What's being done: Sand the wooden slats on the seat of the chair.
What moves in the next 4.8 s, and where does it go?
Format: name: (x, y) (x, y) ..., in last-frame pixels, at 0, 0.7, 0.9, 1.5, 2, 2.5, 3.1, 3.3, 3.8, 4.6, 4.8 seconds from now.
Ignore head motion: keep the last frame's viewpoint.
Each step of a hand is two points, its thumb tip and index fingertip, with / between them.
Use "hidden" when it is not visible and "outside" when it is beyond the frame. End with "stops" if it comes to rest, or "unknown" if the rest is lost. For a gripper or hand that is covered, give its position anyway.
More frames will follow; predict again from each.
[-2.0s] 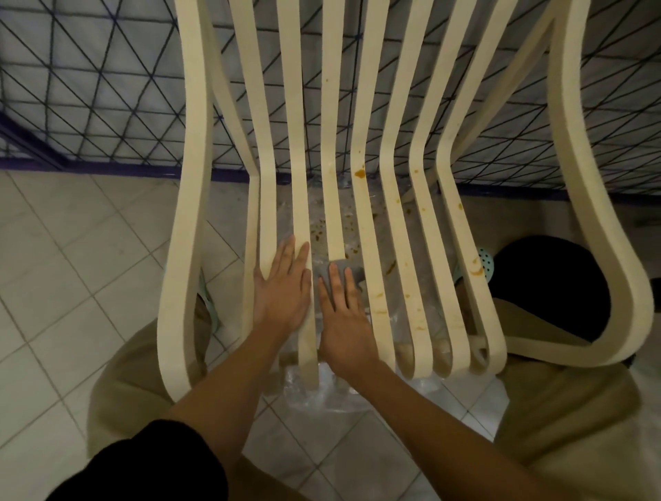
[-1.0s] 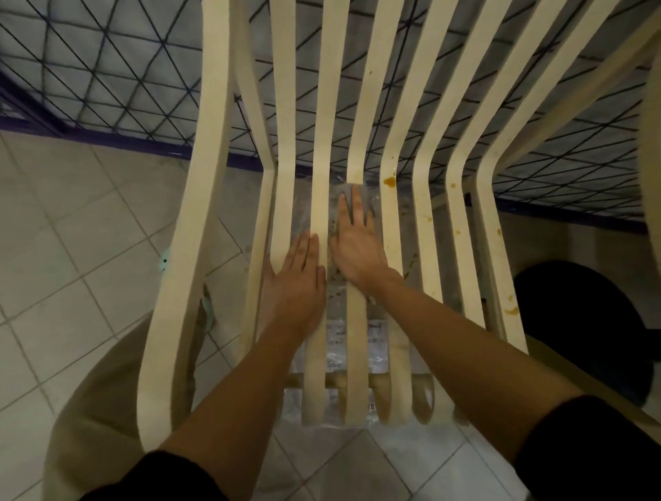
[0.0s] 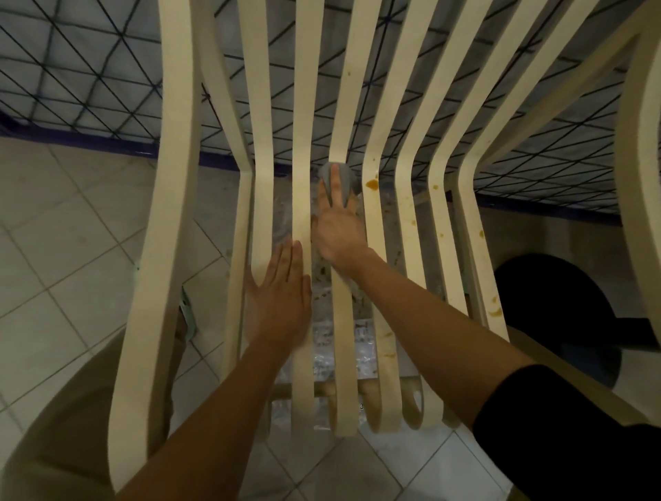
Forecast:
gray sandpaper sheet: (337, 182) (335, 182) (335, 191) (334, 182) (336, 187) (337, 184) (338, 250) (341, 287) (346, 395) (406, 397) (389, 400)
left hand: (305, 275)/(294, 240) (302, 273)/(292, 241) (303, 275)/(293, 243) (302, 277)/(291, 251) (302, 270)/(293, 247) (304, 277)/(293, 247) (301, 275)/(292, 242) (298, 296)/(290, 263) (304, 376)/(292, 334) (309, 381)/(292, 343) (310, 380)/(294, 341)
right hand: (321, 221)/(322, 175) (315, 218)/(316, 171) (321, 229)/(320, 179) (317, 222)/(317, 172) (320, 227)/(319, 178) (326, 226)/(322, 175) (329, 294)/(319, 242) (330, 330)/(322, 275) (326, 438)/(329, 392) (371, 437)/(368, 384) (398, 402)/(383, 368)

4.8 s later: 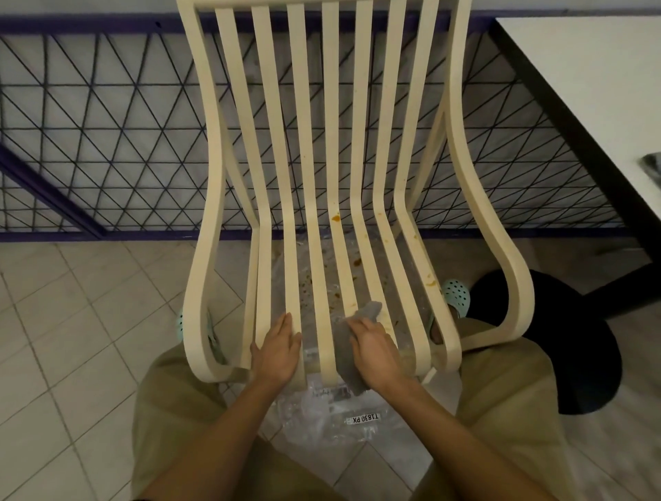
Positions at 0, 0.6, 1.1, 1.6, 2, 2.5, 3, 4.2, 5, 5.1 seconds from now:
gray sandpaper sheet: (353, 339) (349, 321) (348, 309) (345, 295) (340, 273) (336, 243) (330, 212) (342, 290) (335, 345) (333, 337)
left hand: (298, 329)/(287, 311) (309, 327)/(297, 298) (328, 296)/(317, 279) (322, 280)/(318, 266) (322, 269)/(318, 260) (322, 264)/(317, 251) (321, 264)/(316, 246) (321, 284)/(313, 269) (315, 320)/(310, 291) (314, 311)/(310, 283)
right hand: (358, 337)/(348, 319) (347, 330)/(365, 309) (344, 321)/(364, 299) (335, 318)/(354, 293) (339, 278)/(355, 260) (331, 247)/(348, 236) (328, 212)/(337, 214) (344, 284)/(345, 285) (344, 334)/(338, 343) (341, 325)/(337, 334)

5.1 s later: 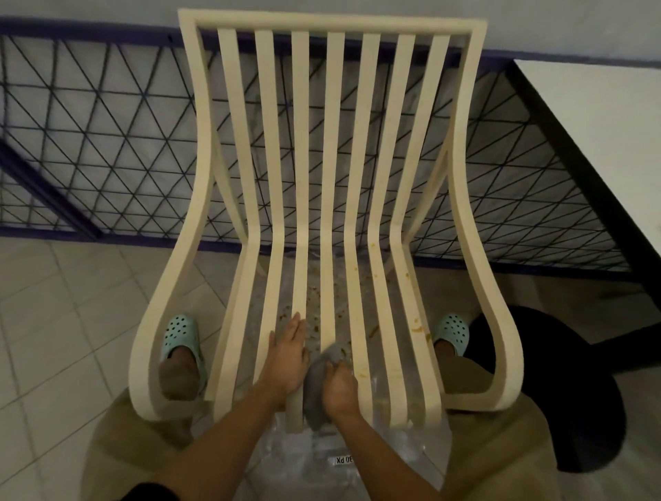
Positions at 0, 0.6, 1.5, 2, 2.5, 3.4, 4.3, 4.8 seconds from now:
gray sandpaper sheet: (322, 376) (325, 294) (321, 251) (320, 319) (319, 383) (352, 369) (352, 335) (349, 301)
left hand: (305, 345)/(302, 313) (314, 281)/(300, 260) (302, 285)/(300, 259) (304, 315)/(290, 293) (306, 372)/(291, 335) (315, 369)/(311, 338) (334, 321)/(324, 294) (330, 288)/(322, 267)
right hand: (331, 363)/(326, 372) (324, 286)/(326, 295) (327, 242)/(327, 250) (325, 306)/(328, 309) (321, 384)/(327, 375) (355, 372)/(361, 360) (355, 333)/(356, 334) (350, 298)/(351, 301)

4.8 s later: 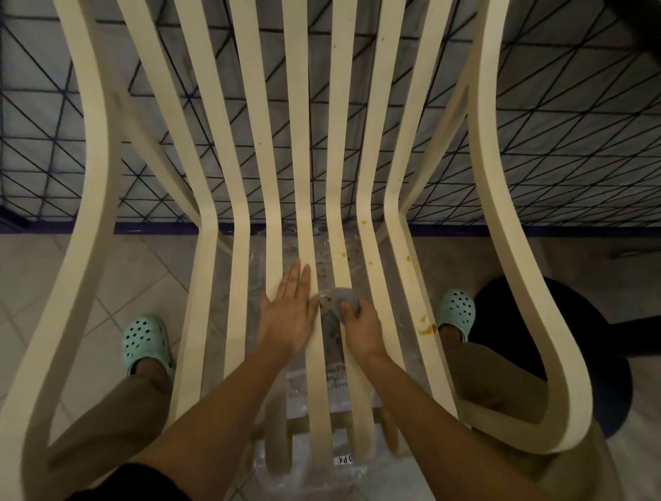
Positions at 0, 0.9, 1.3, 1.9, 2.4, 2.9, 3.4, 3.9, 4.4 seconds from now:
gray sandpaper sheet: (342, 303) (334, 219) (333, 229) (344, 317) (353, 397) (353, 393) (343, 323) (341, 270) (332, 217)
left hand: (317, 292)/(304, 262) (308, 269)/(302, 243) (306, 269)/(301, 244) (313, 325)/(312, 293) (314, 386)/(310, 346) (318, 375)/(312, 336) (315, 327)/(312, 293) (314, 320)/(309, 285) (309, 265)/(299, 237)
right hand: (343, 300)/(345, 301) (336, 220)/(333, 222) (338, 233)/(333, 235) (349, 318)/(347, 317) (363, 410)/(359, 401) (358, 398)/(353, 399) (348, 324)/(351, 324) (340, 268)/(345, 270) (331, 220)/(333, 219)

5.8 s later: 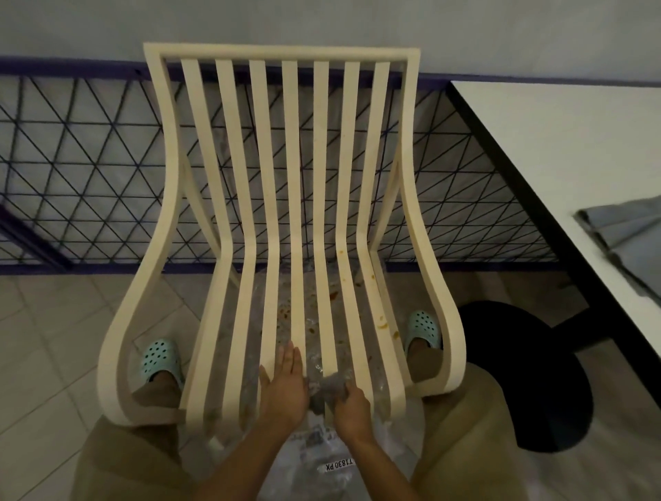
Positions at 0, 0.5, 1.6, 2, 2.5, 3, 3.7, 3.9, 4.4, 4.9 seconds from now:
gray sandpaper sheet: (328, 390) (353, 351) (357, 328) (352, 302) (347, 269) (342, 254) (343, 253) (345, 250) (348, 257) (356, 306)
left hand: (304, 375)/(293, 344) (304, 376)/(293, 346) (327, 331)/(322, 306) (324, 304)/(319, 285) (323, 299)/(320, 280) (322, 296)/(318, 279) (323, 296)/(320, 279) (323, 296)/(320, 280) (323, 298)/(318, 277) (327, 317)/(322, 299)
right hand: (339, 394)/(332, 389) (358, 350)/(352, 334) (345, 352)/(357, 313) (343, 321)/(351, 288) (340, 292)/(347, 259) (335, 279)/(336, 249) (337, 276)/(340, 246) (335, 275)/(343, 243) (339, 275)/(347, 248) (346, 329)/(356, 295)

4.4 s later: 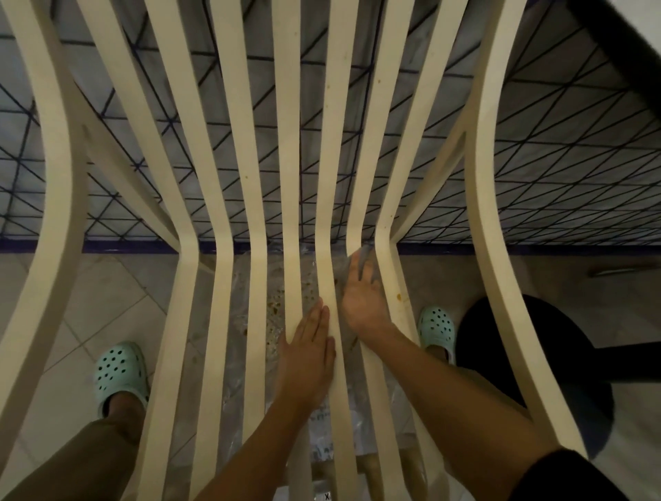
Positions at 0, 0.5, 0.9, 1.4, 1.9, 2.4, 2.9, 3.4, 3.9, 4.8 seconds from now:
gray sandpaper sheet: (364, 264) (375, 341) (388, 416) (391, 481) (389, 462) (384, 421) (373, 363) (357, 287) (353, 252) (381, 418)
left hand: (332, 334)/(324, 301) (338, 371)/(329, 333) (347, 441)/(335, 393) (350, 479)/(338, 426) (342, 457)/(339, 410) (328, 408)/(328, 368) (313, 361)/(296, 318) (301, 342)/(278, 309) (298, 343)/(276, 308) (320, 434)/(294, 376)
right hand: (350, 288)/(362, 251) (361, 372)/(377, 326) (368, 444)/(393, 390) outside/(411, 450) (379, 498)/(404, 435) (368, 450)/(397, 393) (360, 388)/(384, 342) (357, 308)/(371, 267) (345, 260)/(368, 237) (378, 440)/(399, 391)

